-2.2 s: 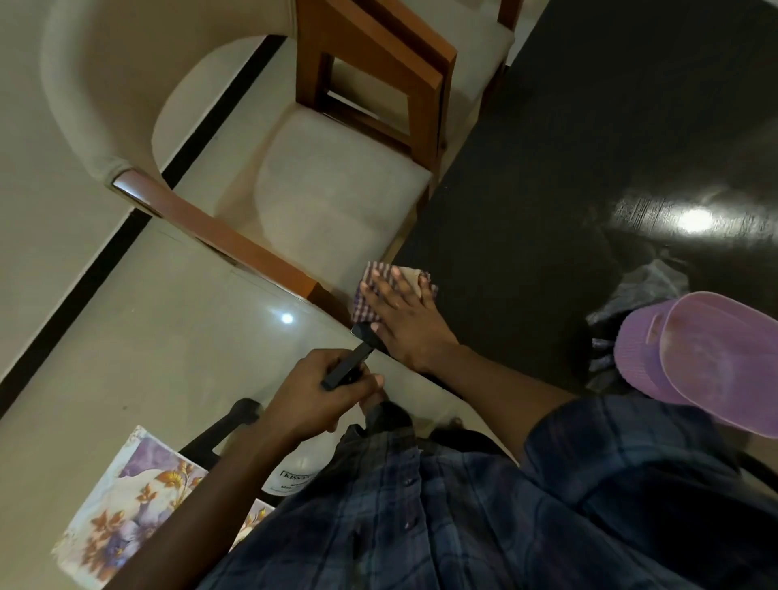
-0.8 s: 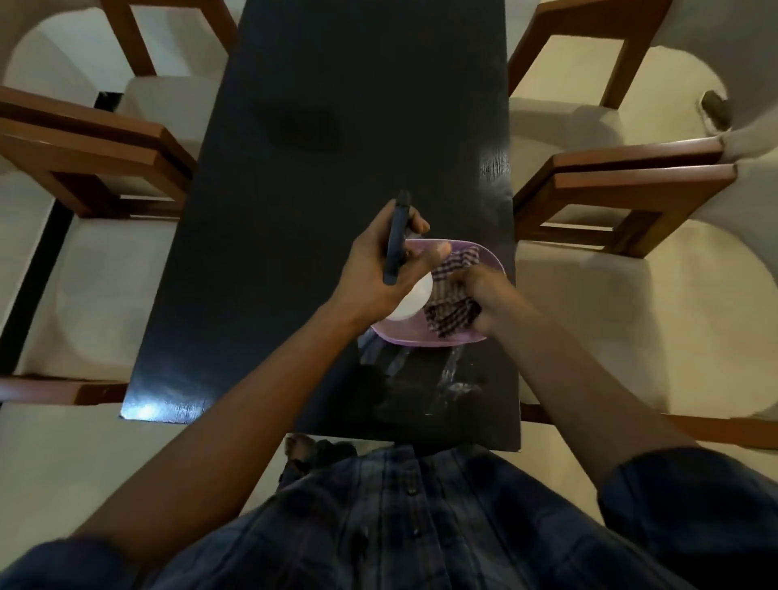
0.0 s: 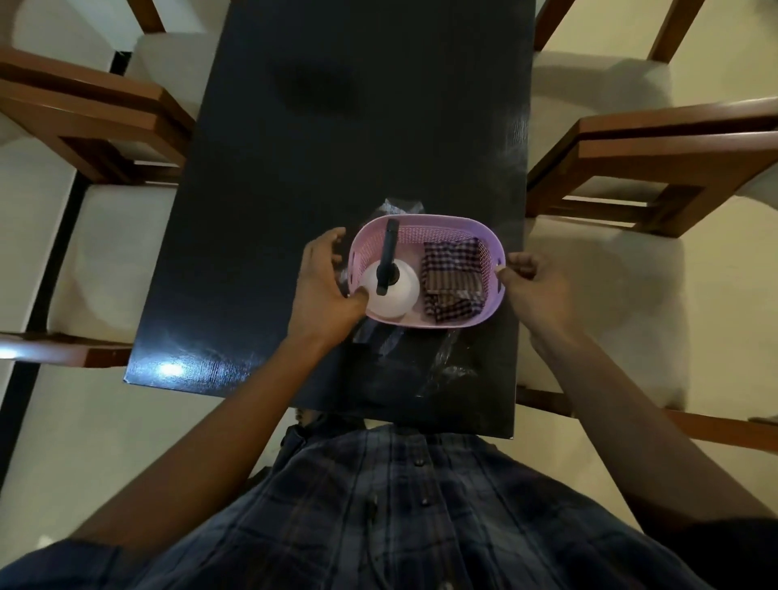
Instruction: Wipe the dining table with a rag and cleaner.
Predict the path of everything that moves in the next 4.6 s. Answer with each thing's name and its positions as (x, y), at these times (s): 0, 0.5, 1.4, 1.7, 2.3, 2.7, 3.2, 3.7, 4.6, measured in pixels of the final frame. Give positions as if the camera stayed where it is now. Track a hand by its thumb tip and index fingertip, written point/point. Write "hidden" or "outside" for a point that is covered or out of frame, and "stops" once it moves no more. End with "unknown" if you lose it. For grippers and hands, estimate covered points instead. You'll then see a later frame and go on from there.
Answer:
checkered cloth rag: (453, 280) (387, 265) (173, 315) (188, 324) (219, 332) (209, 332) (165, 297) (510, 248) (499, 308)
white spray bottle with black trigger: (389, 282) (320, 288) (127, 365) (123, 365) (93, 355) (6, 387) (110, 388) (363, 391) (385, 425)
pink plastic basket: (425, 273) (356, 267) (148, 331) (163, 335) stops
left hand: (370, 289)/(347, 235) (287, 293)/(282, 268) (120, 388)/(71, 360) (136, 361)/(83, 327) (109, 338)/(74, 313) (15, 352)/outside (98, 336)/(101, 332) (419, 325)/(404, 350) (453, 360)/(432, 376)
right hand: (499, 266)/(504, 257) (423, 245)/(416, 235) (186, 275)/(177, 255) (164, 323)/(152, 302) (186, 317)/(175, 294) (160, 317)/(169, 312) (148, 298)/(171, 289) (516, 247)/(516, 224) (493, 344)/(482, 304)

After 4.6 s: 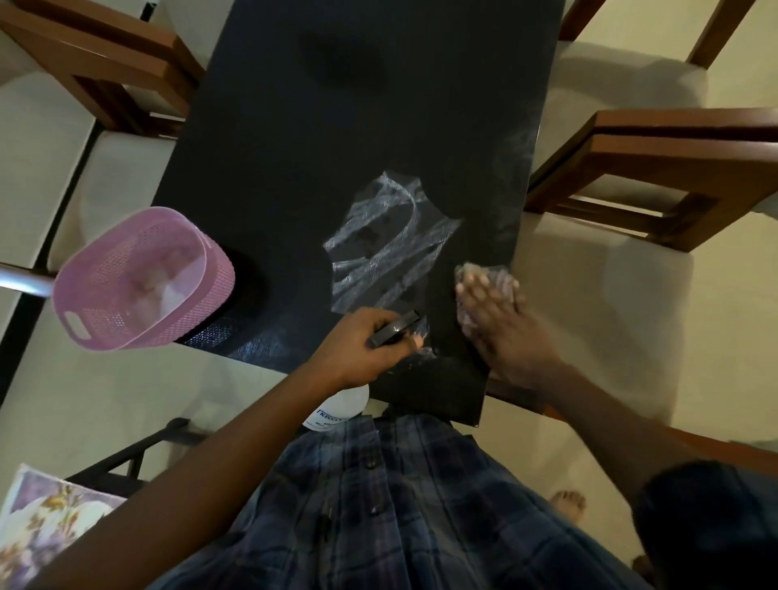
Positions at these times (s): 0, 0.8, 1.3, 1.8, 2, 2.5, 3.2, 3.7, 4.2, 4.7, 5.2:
checkered cloth rag: (484, 296) (433, 315) (386, 239) (436, 243) (441, 169) (339, 327) (333, 281) (480, 342) (399, 377) (473, 253) (321, 247)
white spray bottle with black trigger: (344, 392) (316, 389) (293, 376) (289, 381) (281, 386) (278, 391) (261, 430) (289, 419) (296, 420) (290, 421) (251, 447)
left hand: (420, 335)/(398, 350) (372, 319)/(360, 335) (339, 293)/(323, 317) (333, 296)/(319, 321) (324, 302)/(317, 321) (313, 307)/(306, 323) (313, 351)/(300, 372) (348, 348)/(336, 363) (355, 347)/(342, 363) (336, 341)/(324, 361) (256, 385)/(252, 389)
right hand: (472, 330)/(466, 289) (446, 349)/(415, 316) (369, 270)/(358, 231) (428, 278)/(406, 239) (411, 193)/(415, 157) (342, 365)/(316, 344) (321, 320)/(304, 284) (467, 380)/(459, 337) (400, 423)/(380, 387) (454, 286)/(448, 245) (310, 282)/(290, 249)

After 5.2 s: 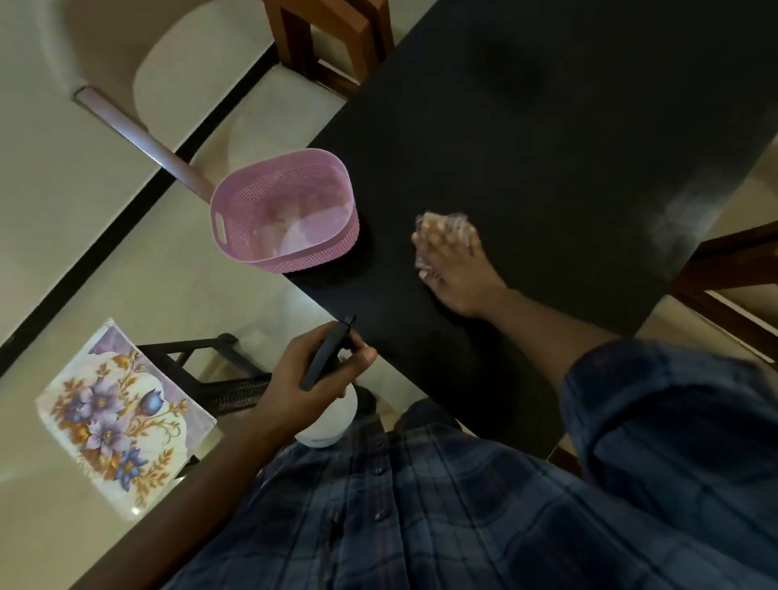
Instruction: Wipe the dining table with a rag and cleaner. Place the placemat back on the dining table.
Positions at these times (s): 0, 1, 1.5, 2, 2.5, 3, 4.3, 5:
checkered cloth rag: (440, 241) (352, 196) (331, 232) (312, 215) stops
white spray bottle with black trigger: (327, 399) (242, 204) (265, 224) (251, 227) stops
purple floral placemat: (124, 416) (124, 416) (124, 416) (124, 416) (124, 416) (124, 416) (104, 415) outside
left hand: (368, 349)/(361, 351) (232, 156)/(216, 143) (255, 187)/(240, 169) (226, 237)/(189, 175) (139, 353)/(110, 328) (32, 481)/(19, 469) (74, 502)/(83, 485) outside
right hand: (425, 271)/(419, 233) (307, 193)/(303, 157) (296, 234)/(287, 216) (250, 208)/(247, 191) (152, 349)/(158, 327) (59, 428)/(73, 407) (158, 403)/(163, 392) (75, 386)/(80, 368)

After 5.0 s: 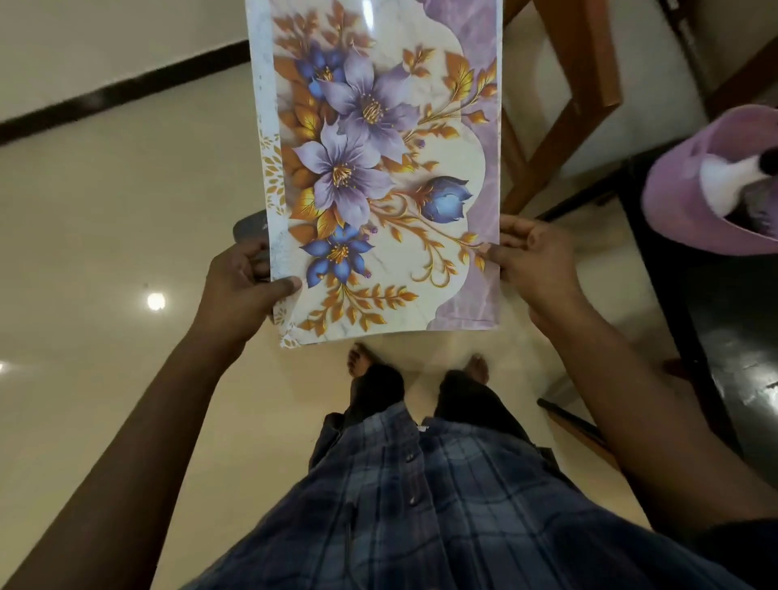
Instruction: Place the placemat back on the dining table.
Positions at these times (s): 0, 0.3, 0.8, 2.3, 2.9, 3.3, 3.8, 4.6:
checkered cloth rag: (763, 209) (763, 209) (763, 209) (763, 209) (763, 209) (759, 208) (736, 204) (384, 241)
white spray bottle with black trigger: (729, 182) (729, 182) (729, 182) (729, 182) (729, 182) (731, 182) (695, 184) (324, 258)
pink plastic basket: (720, 182) (720, 182) (720, 182) (720, 182) (720, 182) (741, 186) (715, 180) (353, 240)
purple floral placemat: (387, 152) (526, 127) outside outside outside stops
left hand: (294, 289)/(299, 246) (415, 274)/(414, 220) outside outside (693, 181)/(670, 165) (729, 156)/(742, 151) (668, 174)/(688, 168) (289, 275)/(296, 263)
right hand: (475, 242)/(481, 222) (658, 258)/(668, 228) outside outside outside outside outside (430, 229)/(421, 223)

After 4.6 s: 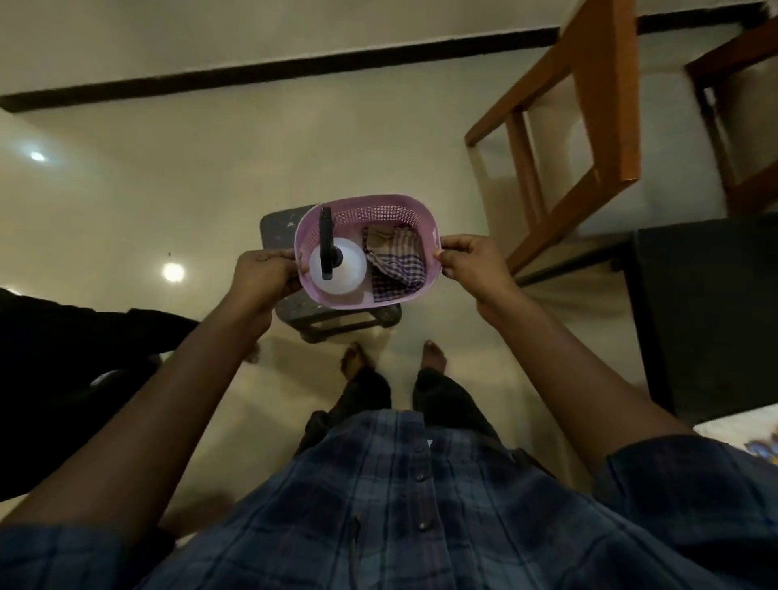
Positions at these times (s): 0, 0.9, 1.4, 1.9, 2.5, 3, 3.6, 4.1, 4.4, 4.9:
checkered cloth rag: (395, 259) (343, 256) (346, 254) (346, 254) hidden hidden hidden hidden hidden hidden
white spray bottle with black trigger: (337, 263) (300, 262) (310, 259) (310, 259) hidden hidden hidden hidden hidden hidden
pink plastic basket: (367, 252) (321, 253) (330, 249) (330, 249) hidden hidden hidden hidden hidden hidden
purple floral placemat: (748, 438) (748, 438) (748, 438) (748, 438) (748, 438) (769, 451) outside outside outside outside
left hand: (302, 271)/(310, 261) (274, 276)/(281, 271) (297, 222)/(300, 213) (572, 265)/(576, 251) outside outside/(770, 427) outside outside outside outside
right hand: (438, 256)/(431, 250) (365, 260)/(365, 253) (367, 237)/(376, 221) (613, 291)/(623, 273) outside outside outside outside outside outside

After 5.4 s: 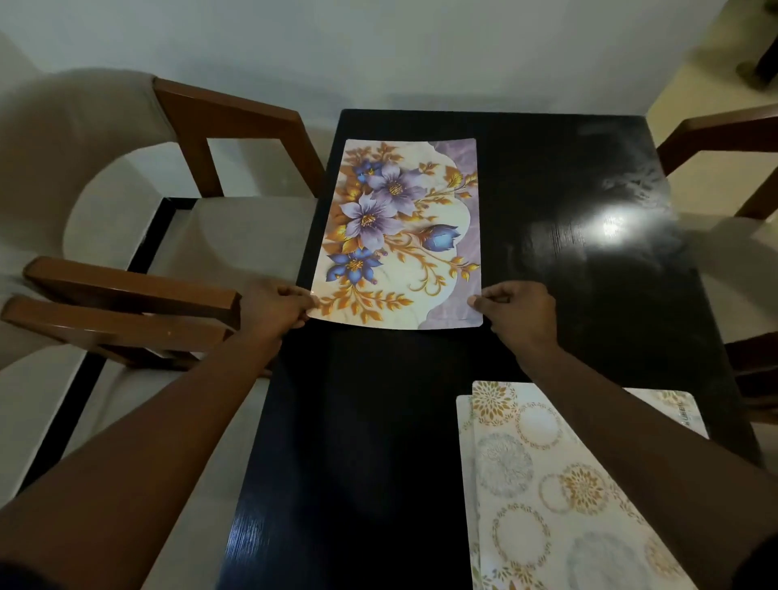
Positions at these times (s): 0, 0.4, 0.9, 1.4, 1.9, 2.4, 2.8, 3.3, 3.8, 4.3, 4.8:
white placemat with gold circles: (583, 511) (583, 511) (583, 511) (583, 511) (583, 511) (583, 511) (509, 428) (505, 426) (514, 423) (540, 297) (526, 233)
left hand: (315, 299)/(309, 298) (312, 286)/(306, 287) (313, 286)/(308, 287) (312, 286)/(308, 288) (367, 400)/(360, 399) outside outside outside outside (512, 479)/(509, 468) (503, 317)/(503, 320)
right hand: (472, 297)/(480, 293) (465, 289)/(474, 286) (466, 290)/(475, 287) (465, 292)/(474, 290) (533, 419)/(541, 419) outside outside outside outside outside (716, 341)/(722, 343)

